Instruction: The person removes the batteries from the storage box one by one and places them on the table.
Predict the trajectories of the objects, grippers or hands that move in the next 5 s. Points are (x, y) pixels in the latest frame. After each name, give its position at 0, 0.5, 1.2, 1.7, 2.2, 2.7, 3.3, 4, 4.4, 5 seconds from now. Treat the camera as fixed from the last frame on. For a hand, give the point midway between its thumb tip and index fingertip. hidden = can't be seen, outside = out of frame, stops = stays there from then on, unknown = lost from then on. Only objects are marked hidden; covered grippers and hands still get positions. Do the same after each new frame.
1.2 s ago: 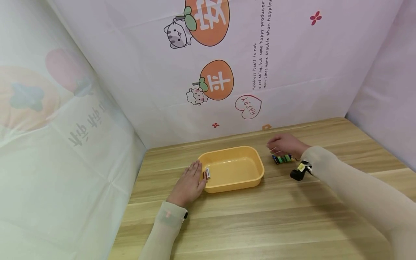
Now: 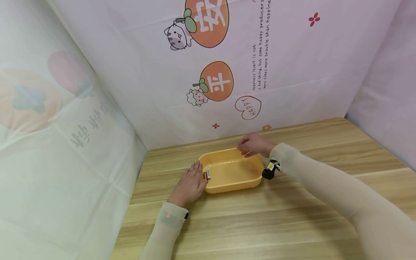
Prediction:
white battery: (209, 174) (209, 174) (209, 174) (209, 174) (209, 174) (208, 175) (210, 177) (217, 175) stops
right hand: (242, 148) (233, 152) (222, 159) (217, 163) (213, 168) (213, 172) (215, 174) (221, 174) (219, 172) (218, 172)

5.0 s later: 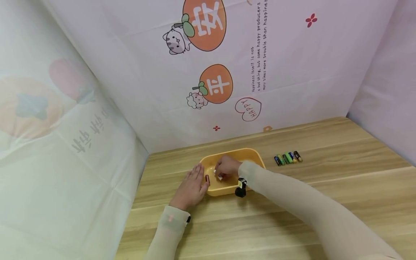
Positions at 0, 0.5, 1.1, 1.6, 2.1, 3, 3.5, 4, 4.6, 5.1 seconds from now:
white battery: (218, 176) (223, 174) (230, 170) (237, 167) (241, 164) (255, 156) (263, 157) (271, 156) (281, 154) (288, 153)
right hand: (219, 174) (224, 173) (232, 169) (238, 166) (243, 163) (257, 154) (264, 155) (273, 154) (283, 151) (289, 150)

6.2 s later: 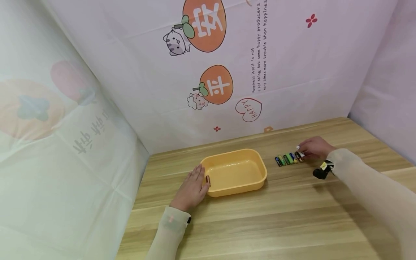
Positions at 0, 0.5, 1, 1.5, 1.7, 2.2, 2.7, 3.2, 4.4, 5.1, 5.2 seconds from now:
right hand: (302, 148) (304, 151) (304, 152) (304, 153) (304, 153) (303, 153) (304, 153) (304, 153) (306, 150) (292, 145) (289, 145)

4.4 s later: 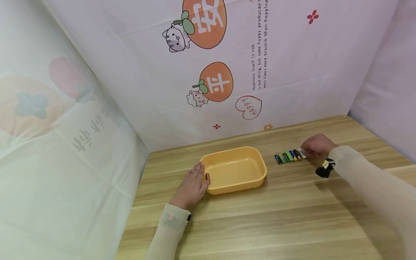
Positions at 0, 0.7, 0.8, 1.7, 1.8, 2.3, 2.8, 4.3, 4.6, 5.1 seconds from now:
right hand: (306, 148) (292, 143) (289, 143) (267, 143) (265, 143) (257, 144) (247, 148) (223, 165) (220, 167) (215, 172)

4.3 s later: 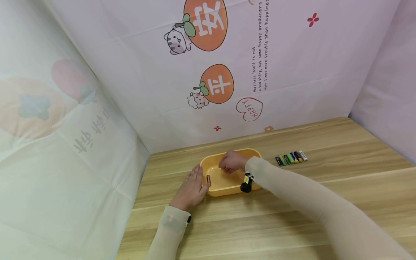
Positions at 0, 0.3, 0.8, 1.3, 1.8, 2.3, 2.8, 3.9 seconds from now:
red battery: (209, 180) (209, 180) (209, 180) (209, 180) (209, 179) (210, 178) (213, 176) (222, 173)
right hand: (223, 167) (221, 169) (216, 174) (215, 177) (210, 181) (211, 178) (214, 176) (222, 172)

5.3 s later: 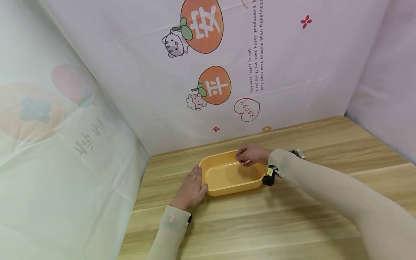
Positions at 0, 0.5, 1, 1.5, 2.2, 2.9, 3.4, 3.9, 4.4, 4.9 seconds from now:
red battery: (242, 160) (254, 157) (262, 156) (274, 153) (287, 151) (298, 148) (303, 151) stops
right hand: (240, 159) (252, 154) (259, 153) (272, 148) (285, 147) (297, 144) (304, 146) (304, 148) stops

